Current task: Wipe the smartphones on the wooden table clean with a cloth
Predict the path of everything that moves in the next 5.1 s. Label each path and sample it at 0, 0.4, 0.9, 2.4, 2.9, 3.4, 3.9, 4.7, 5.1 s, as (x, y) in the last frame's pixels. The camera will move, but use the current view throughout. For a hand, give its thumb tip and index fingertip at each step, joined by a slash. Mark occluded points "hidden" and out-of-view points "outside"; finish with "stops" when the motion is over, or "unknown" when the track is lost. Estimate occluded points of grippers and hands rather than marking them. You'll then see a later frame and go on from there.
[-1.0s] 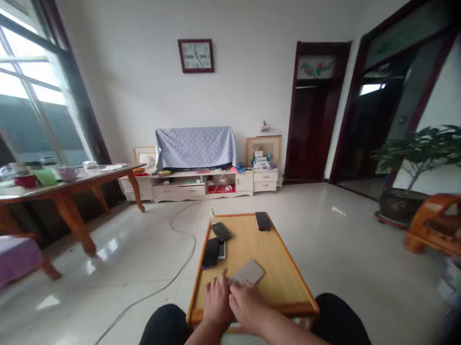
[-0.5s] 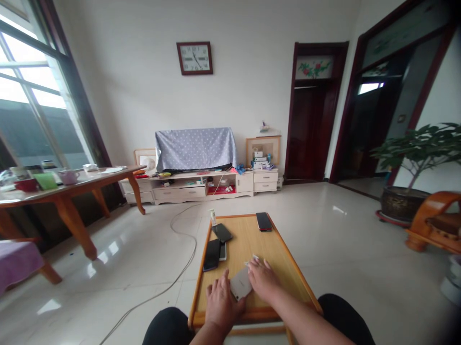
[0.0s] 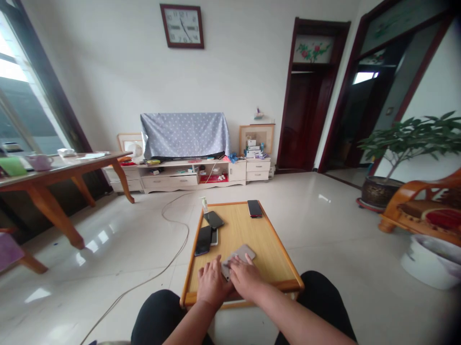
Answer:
rose-gold smartphone with white front: (238, 261) (237, 261) (240, 258) (240, 250) (243, 241) (243, 243) (240, 240) (235, 242) (235, 241)
small grey-white cloth: (228, 265) (243, 260) (227, 260) hidden hidden (256, 239) (236, 245) (243, 229) (240, 228)
left hand: (229, 276)/(220, 257) (231, 278)/(222, 259) (224, 278)/(220, 258) (229, 259)/(233, 251) (244, 256)/(242, 243) (237, 258)/(229, 241) (233, 256)/(226, 240) (231, 256)/(223, 239) (230, 256)/(222, 239)
right hand: (232, 269)/(227, 264) (240, 274)/(236, 266) (225, 274)/(217, 268) (258, 256)/(252, 256) unknown

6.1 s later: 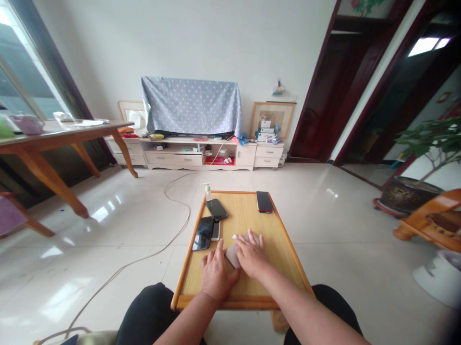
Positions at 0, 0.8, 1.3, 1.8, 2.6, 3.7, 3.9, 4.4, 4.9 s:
rose-gold smartphone with white front: (236, 253) (246, 246) (246, 246) (240, 252) stops
small grey-white cloth: (236, 238) (228, 254) (228, 251) (247, 229) (239, 237) (257, 236) (248, 248) (230, 259) (252, 233)
left hand: (234, 267)/(223, 241) (229, 265)/(222, 242) (231, 268)/(223, 242) (234, 269)/(224, 243) (233, 265)/(227, 243) (237, 268)/(232, 251) (237, 267)/(232, 251) (230, 265)/(223, 239) (236, 270)/(233, 251)
right hand: (239, 247)/(234, 239) (233, 261)/(226, 255) (233, 259)/(226, 252) (248, 239)/(243, 231) (244, 249)/(238, 239) (258, 246)/(255, 238) (251, 257)/(247, 247) (234, 267)/(225, 260) (255, 243)/(253, 234)

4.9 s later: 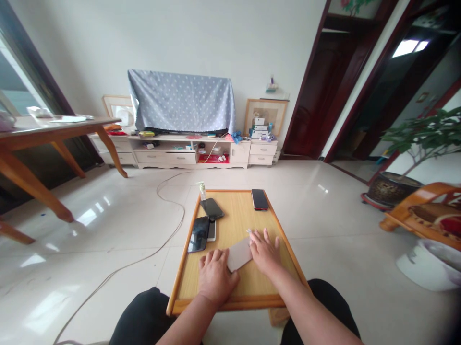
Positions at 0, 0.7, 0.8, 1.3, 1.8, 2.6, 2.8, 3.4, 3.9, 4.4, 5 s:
small grey-white cloth: (249, 233) (252, 246) (241, 259) (260, 251) (247, 266) (238, 261) (252, 242) (245, 240) (228, 265) (233, 267) (239, 265)
right hand: (253, 243)/(250, 234) (254, 260)/(249, 249) (248, 269)/(242, 256) (263, 266)/(260, 250) (256, 280)/(245, 271) (246, 262)/(237, 258) (257, 245)/(252, 244) (248, 240)/(245, 241) (234, 268)/(229, 271) (241, 267)/(238, 269) (247, 267)/(243, 273)

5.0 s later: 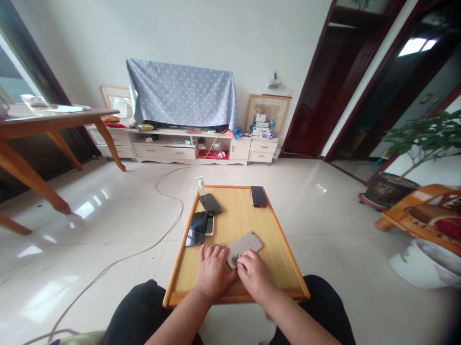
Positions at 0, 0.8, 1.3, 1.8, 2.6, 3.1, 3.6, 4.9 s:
small grey-white cloth: (236, 259) (228, 249) (248, 231) (252, 234) (252, 246) (247, 232) (256, 241) (233, 254)
left hand: (235, 267)/(231, 253) (230, 269)/(221, 238) (231, 268)/(225, 242) (232, 269)/(228, 249) (233, 272)/(231, 253) (234, 271)/(231, 253) (233, 269)/(231, 251) (230, 269)/(225, 243)
right hand: (244, 261)/(240, 267) (234, 251)/(227, 251) (248, 233)/(245, 235) (254, 236)/(251, 239) (255, 252)/(252, 253) (250, 235)/(248, 237) (259, 243)/(257, 248) (241, 253)/(239, 257)

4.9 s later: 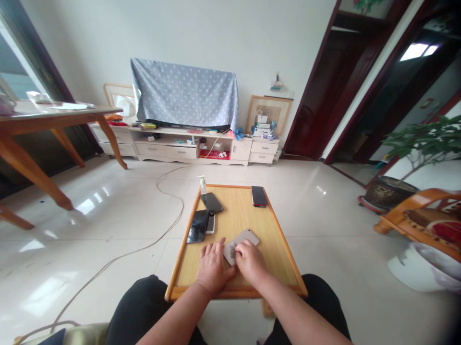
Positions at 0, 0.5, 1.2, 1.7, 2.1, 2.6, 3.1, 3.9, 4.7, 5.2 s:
rose-gold smartphone with white front: (241, 246) (242, 243) (244, 248) (249, 258) (251, 254) (249, 251) (245, 247) (240, 245) (251, 253) (249, 246)
small grey-white cloth: (233, 250) (227, 249) (255, 239) (257, 252) (248, 261) (239, 249) (239, 244) (234, 235) (254, 242) (256, 247)
left hand: (231, 264)/(226, 240) (232, 263)/(226, 239) (228, 260)/(231, 251) (233, 259)/(235, 250) (241, 263)/(240, 250) (242, 270)/(232, 254) (238, 268)/(230, 251) (236, 266)/(228, 250) (245, 274)/(236, 266) (243, 263)/(237, 269)
right hand: (241, 250)/(239, 253) (234, 244)/(232, 247) (263, 240)/(259, 241) (269, 259)/(266, 261) (260, 270)/(258, 272) (249, 257)/(248, 260) (246, 249)/(246, 253) (239, 235)/(239, 238) (268, 253)/(265, 256) (272, 259)/(267, 254)

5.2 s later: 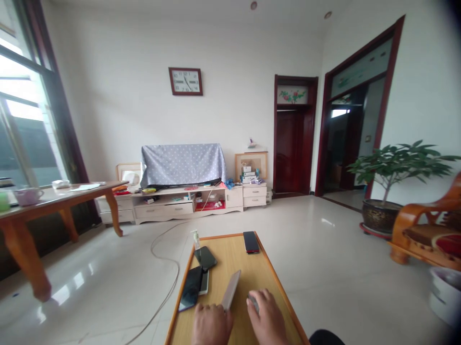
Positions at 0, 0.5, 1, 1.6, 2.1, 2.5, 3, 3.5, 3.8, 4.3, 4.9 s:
rose-gold smartphone with white front: (231, 290) (222, 290) (232, 268) (250, 244) (249, 240) stops
small grey-white cloth: (254, 303) (257, 308) (257, 308) (257, 308) (257, 308) (257, 308) (257, 308) (257, 308) (255, 305) (253, 299) (250, 293)
black smartphone: (205, 258) (205, 258) (205, 258) (205, 258) (205, 258) (205, 258) (205, 258) (205, 258) (206, 256) (224, 261) (238, 300)
left hand: (227, 310)/(224, 320) (211, 297)/(215, 311) (224, 283)/(228, 294) (222, 289)/(222, 294) unknown

